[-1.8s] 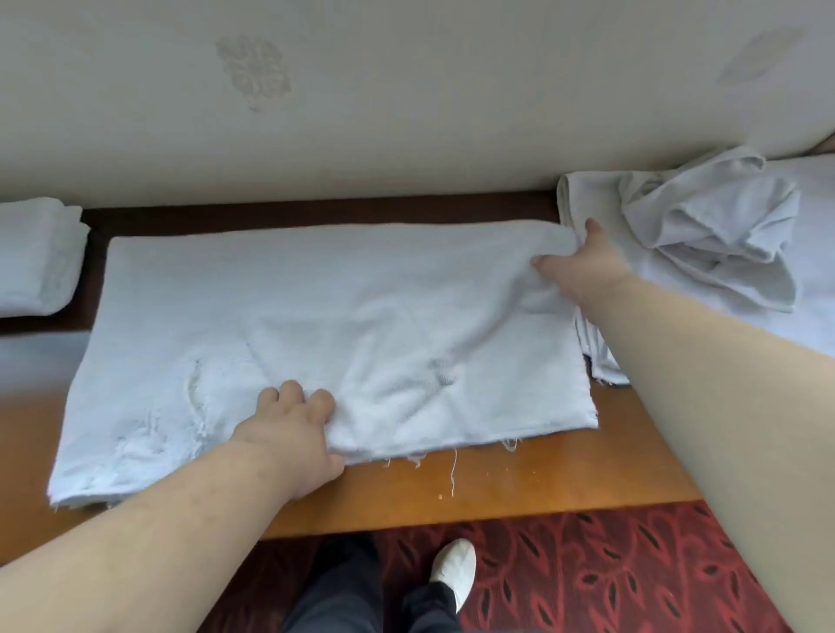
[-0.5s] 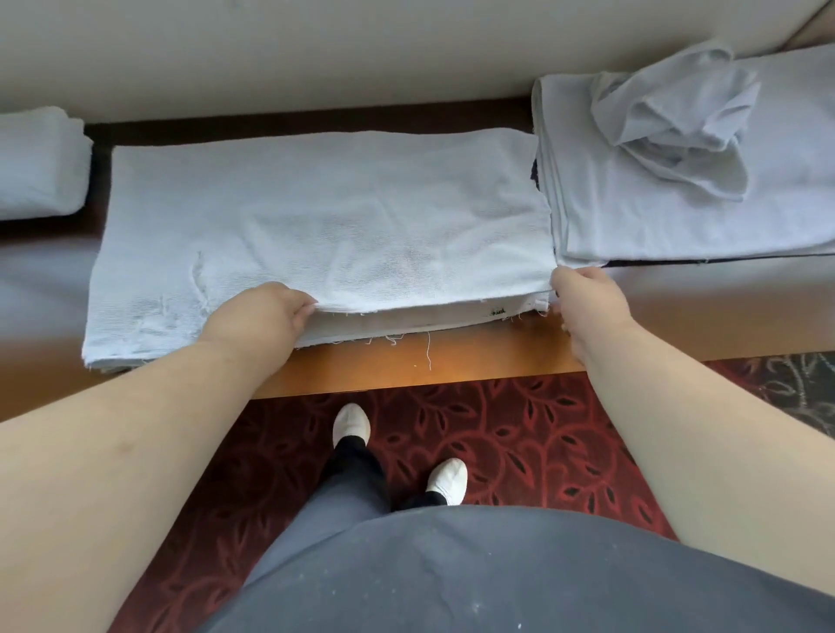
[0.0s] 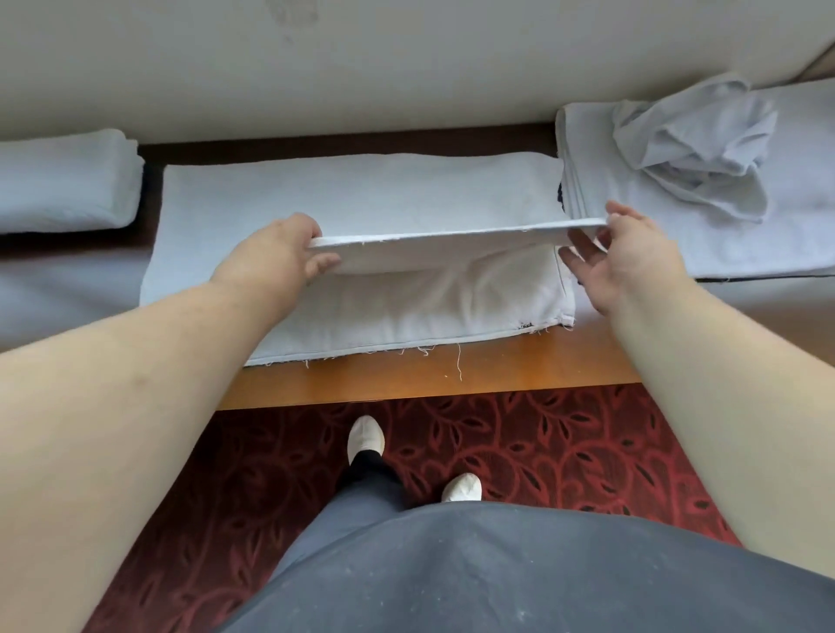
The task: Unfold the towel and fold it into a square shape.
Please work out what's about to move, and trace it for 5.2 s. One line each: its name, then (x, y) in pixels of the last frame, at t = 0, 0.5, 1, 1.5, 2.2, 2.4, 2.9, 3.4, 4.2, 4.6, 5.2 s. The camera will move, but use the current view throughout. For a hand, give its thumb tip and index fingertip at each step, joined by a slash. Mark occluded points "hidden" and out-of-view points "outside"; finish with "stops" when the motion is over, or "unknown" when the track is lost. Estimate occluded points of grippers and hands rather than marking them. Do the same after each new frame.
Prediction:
frayed white towel: (365, 255) (364, 243) (369, 245) (361, 244) (367, 238) (355, 229) (340, 226) (323, 204) (339, 235) (345, 242) (346, 240)
left hand: (332, 250)/(314, 244) (160, 162)/(180, 160) (214, 163)/(217, 138) (250, 326)/(239, 301) (140, 283)/(150, 274) (110, 237)/(115, 239) (187, 195)/(176, 210) (43, 102)/(54, 79) (295, 255)/(298, 216) (305, 236)/(288, 192) (367, 280)/(387, 247)
right hand: (608, 229)/(604, 209) (599, 109)/(598, 93) (496, 118)/(508, 107) (547, 314)/(568, 319) (593, 245)/(588, 240) (586, 208)/(587, 201) (574, 172)/(576, 166) (569, 44)/(557, 32) (394, 281)/(405, 227) (358, 393)/(366, 311) (486, 304)/(504, 265)

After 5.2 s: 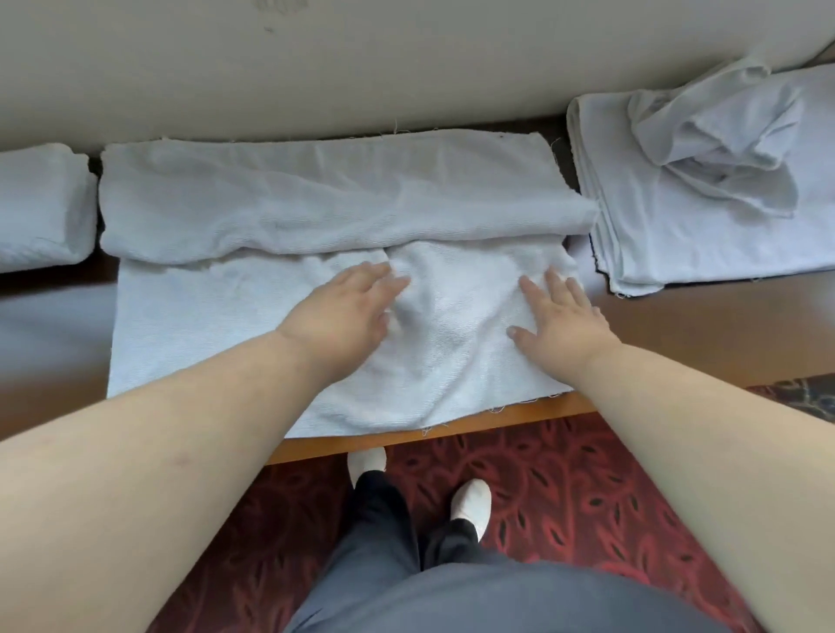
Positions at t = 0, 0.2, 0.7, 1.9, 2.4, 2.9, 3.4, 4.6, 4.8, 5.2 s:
frayed white towel: (352, 261) (348, 266) (348, 279) (341, 235) (361, 242) (371, 257) (375, 263) (403, 294) (399, 292) (395, 292)
left hand: (384, 308)/(402, 268) (459, 308)/(449, 242) (509, 393)/(497, 331) (490, 194)/(484, 218) (524, 217)/(515, 246) (529, 212)/(514, 246) (541, 225)/(525, 251) (619, 335)/(588, 373) (585, 373)/(565, 385) (365, 407)/(365, 386)
right hand: (513, 322)/(526, 277) (522, 333)/(553, 280) (559, 334)/(556, 343) (537, 303)/(524, 311) (561, 310)/(557, 333) (612, 353)/(598, 357) (628, 336)/(628, 321) (590, 302)/(573, 323) (636, 316)/(626, 326) (609, 374)/(623, 377)

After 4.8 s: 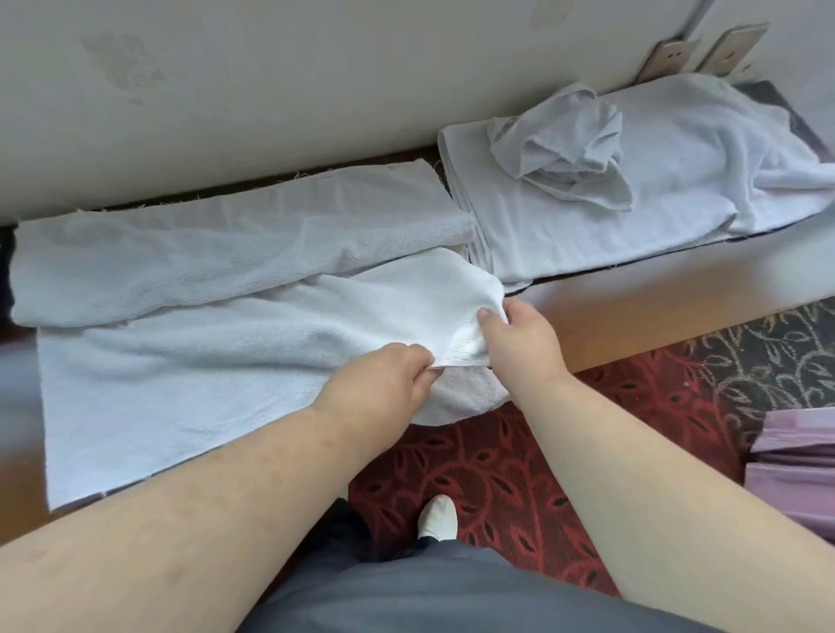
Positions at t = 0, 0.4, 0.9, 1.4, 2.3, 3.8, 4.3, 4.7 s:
frayed white towel: (261, 313) (276, 316) (264, 319) (222, 341) (216, 331) (235, 332) (257, 315) (248, 310)
left hand: (436, 365)/(424, 379) (254, 425)/(258, 406) (131, 491)/(131, 444) (36, 493)/(74, 476) (139, 497)/(130, 466) (145, 491)/(158, 471) (60, 268)/(16, 259) (43, 262)/(45, 265)
right hand: (486, 310)/(483, 321) (489, 366)/(506, 368) (462, 362)/(504, 371) (376, 404)/(375, 409) (418, 411)/(421, 409) (314, 366)/(337, 359) (207, 247)/(223, 220) (201, 227)/(216, 220)

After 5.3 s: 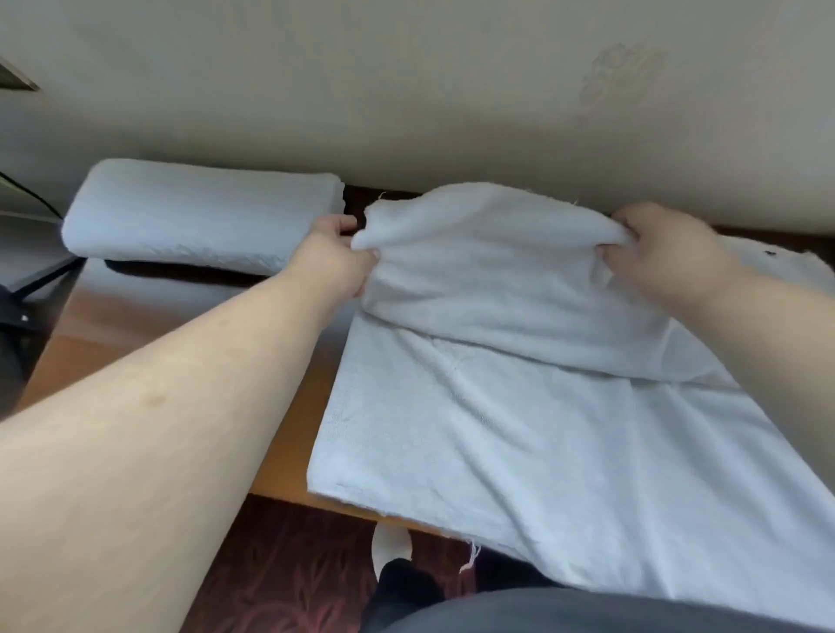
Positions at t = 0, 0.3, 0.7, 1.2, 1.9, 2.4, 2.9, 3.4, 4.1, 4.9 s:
frayed white towel: (561, 385) (543, 422) (554, 427) (563, 440) (528, 407) (541, 423) (556, 441) (733, 402) (717, 498) (708, 502)
left hand: (372, 245)/(353, 220) (354, 319)/(368, 288) (355, 419)/(346, 353) (320, 416)/(345, 414) (350, 461)/(368, 417) unknown
right hand: (602, 249)/(608, 237) (634, 324)/(633, 309) (555, 510)/(546, 469) (563, 467)/(598, 430) (708, 368)/(733, 369) unknown

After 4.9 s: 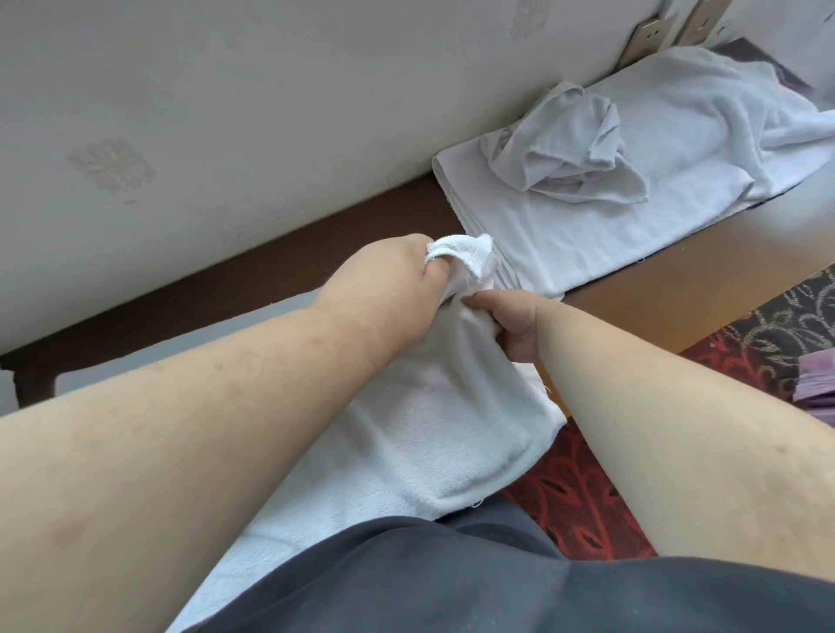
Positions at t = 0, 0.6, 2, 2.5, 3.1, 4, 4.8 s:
frayed white towel: (385, 424) (321, 362) (243, 432) (265, 451) (295, 435) (273, 464) (216, 434)
left hand: (434, 249)/(426, 279) (501, 340)/(499, 342) (327, 454)/(378, 396) (334, 537)/(382, 512) (182, 606)/(187, 568) (93, 590)/(74, 595) (3, 627)/outside
right hand: (460, 305)/(456, 320) (543, 280)/(497, 325) (433, 322)/(432, 301) (460, 391)/(483, 412) (487, 351)/(484, 318) (113, 368)/(114, 356) outside

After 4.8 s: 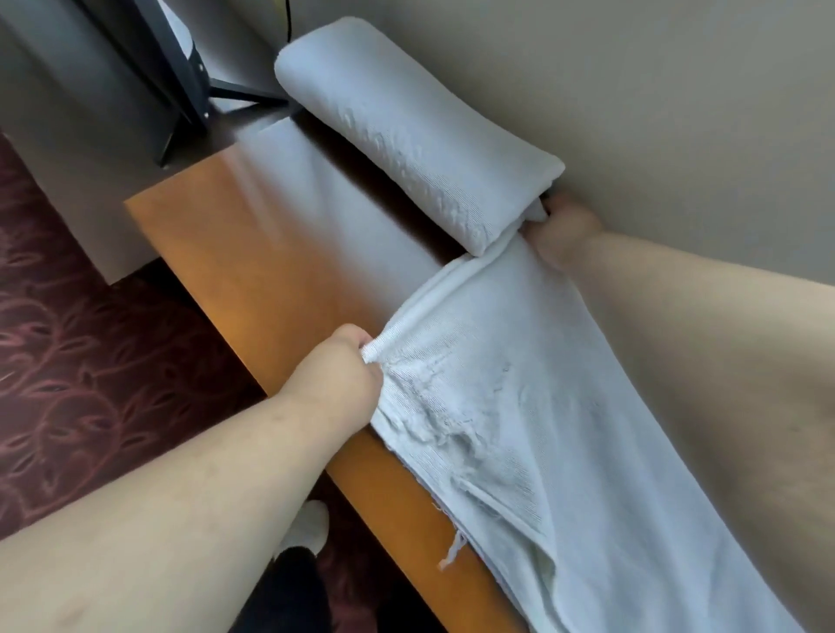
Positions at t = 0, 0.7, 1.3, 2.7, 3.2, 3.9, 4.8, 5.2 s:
frayed white towel: (561, 457) (621, 486) (610, 493) (671, 550) (662, 553) (637, 512) (711, 610) (681, 579)
left hand: (371, 357)/(370, 346) (413, 406)/(431, 399) (391, 378)/(406, 374) outside outside outside (596, 571)/(618, 492) (469, 449)/(460, 397)
right hand: (522, 219)/(532, 223) (566, 577)/(628, 529) outside/(551, 611) outside outside outside outside (792, 567)/(785, 552)

